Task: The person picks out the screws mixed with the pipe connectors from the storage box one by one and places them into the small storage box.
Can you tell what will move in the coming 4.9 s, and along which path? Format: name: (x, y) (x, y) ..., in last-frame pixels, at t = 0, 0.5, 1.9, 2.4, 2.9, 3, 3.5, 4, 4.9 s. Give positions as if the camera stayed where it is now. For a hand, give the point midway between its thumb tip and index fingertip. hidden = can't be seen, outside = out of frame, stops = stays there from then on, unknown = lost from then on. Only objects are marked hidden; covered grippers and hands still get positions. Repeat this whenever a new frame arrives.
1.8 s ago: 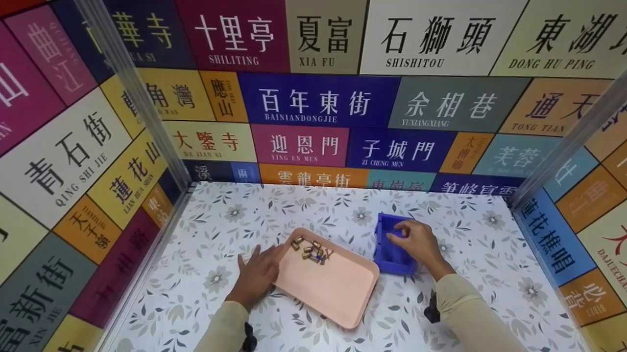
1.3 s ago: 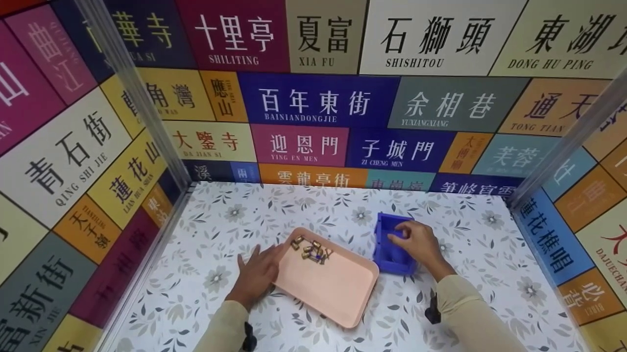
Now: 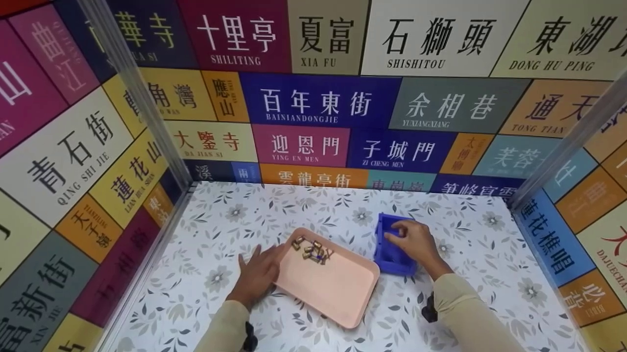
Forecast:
right hand: (394, 227) (368, 223) (312, 239) (311, 240) (310, 241) (311, 242) (311, 244) (315, 245) (312, 237)

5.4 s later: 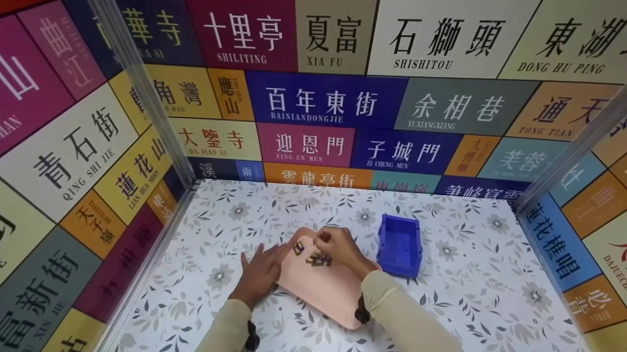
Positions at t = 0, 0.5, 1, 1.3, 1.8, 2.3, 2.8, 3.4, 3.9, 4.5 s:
small dark screw: (313, 242) (325, 239) (350, 237) (371, 232) (395, 230) (404, 233) (405, 233) (406, 234) (391, 252) (391, 252)
right hand: (321, 235) (333, 233) (358, 229) (380, 224) (404, 222) (414, 225) (416, 225) (415, 226) (411, 226) (371, 230)

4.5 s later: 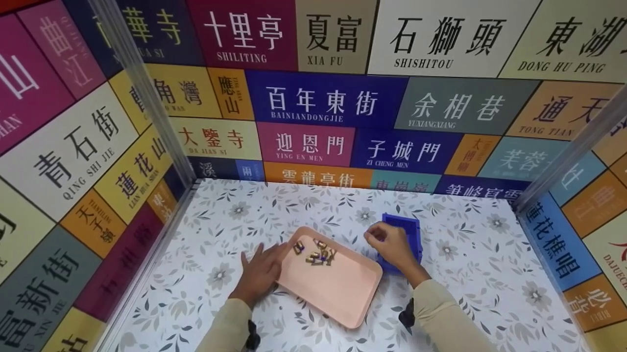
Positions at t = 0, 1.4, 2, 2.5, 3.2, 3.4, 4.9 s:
right hand: (372, 229) (318, 230) (316, 233) (319, 241) (318, 242) (318, 243) (327, 230)

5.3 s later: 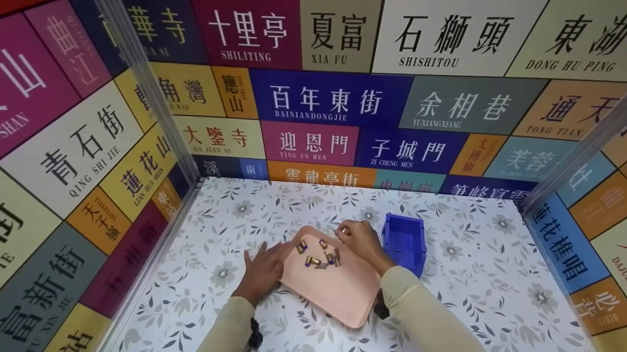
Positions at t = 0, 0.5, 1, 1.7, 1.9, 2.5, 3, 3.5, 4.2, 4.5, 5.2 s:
small dark screw: (335, 230) (359, 226) (383, 226) (402, 228) (401, 229) (404, 231) (407, 233) (408, 233) (402, 260) stops
right hand: (342, 227) (367, 223) (391, 222) (411, 224) (410, 224) (412, 226) (416, 228) (417, 229) (417, 229) (416, 229) (400, 229)

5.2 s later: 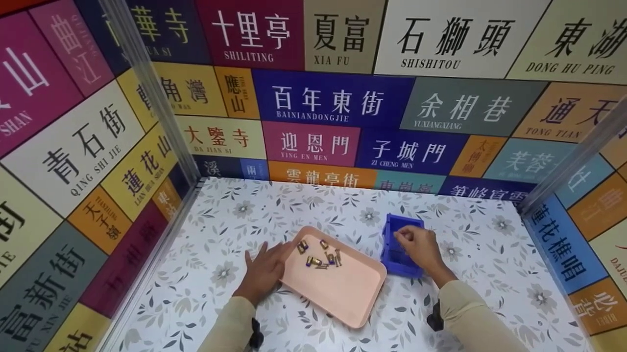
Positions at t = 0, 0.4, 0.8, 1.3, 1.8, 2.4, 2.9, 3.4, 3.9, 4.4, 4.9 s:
right hand: (401, 229) (377, 233) (356, 239) (338, 245) (333, 242) (329, 241) (328, 245) (331, 247) (332, 248) (330, 247) (327, 246)

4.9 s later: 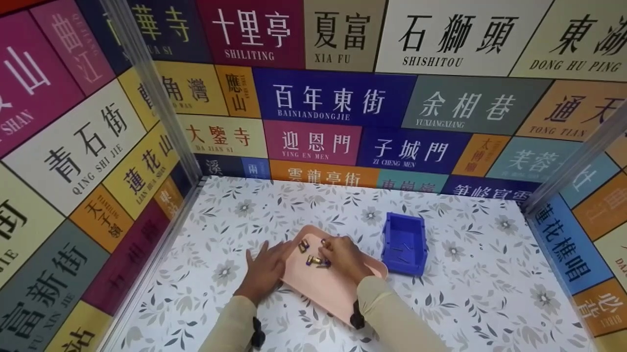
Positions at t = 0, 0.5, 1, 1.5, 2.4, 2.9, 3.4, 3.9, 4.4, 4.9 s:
small dark screw: hidden (323, 245) (337, 238) (349, 236) (394, 233) (403, 233) (405, 234) (406, 235) (400, 245) hidden
right hand: (328, 245) (330, 240) (342, 234) (355, 230) (401, 228) (411, 228) (414, 229) (414, 230) (413, 231) (396, 234)

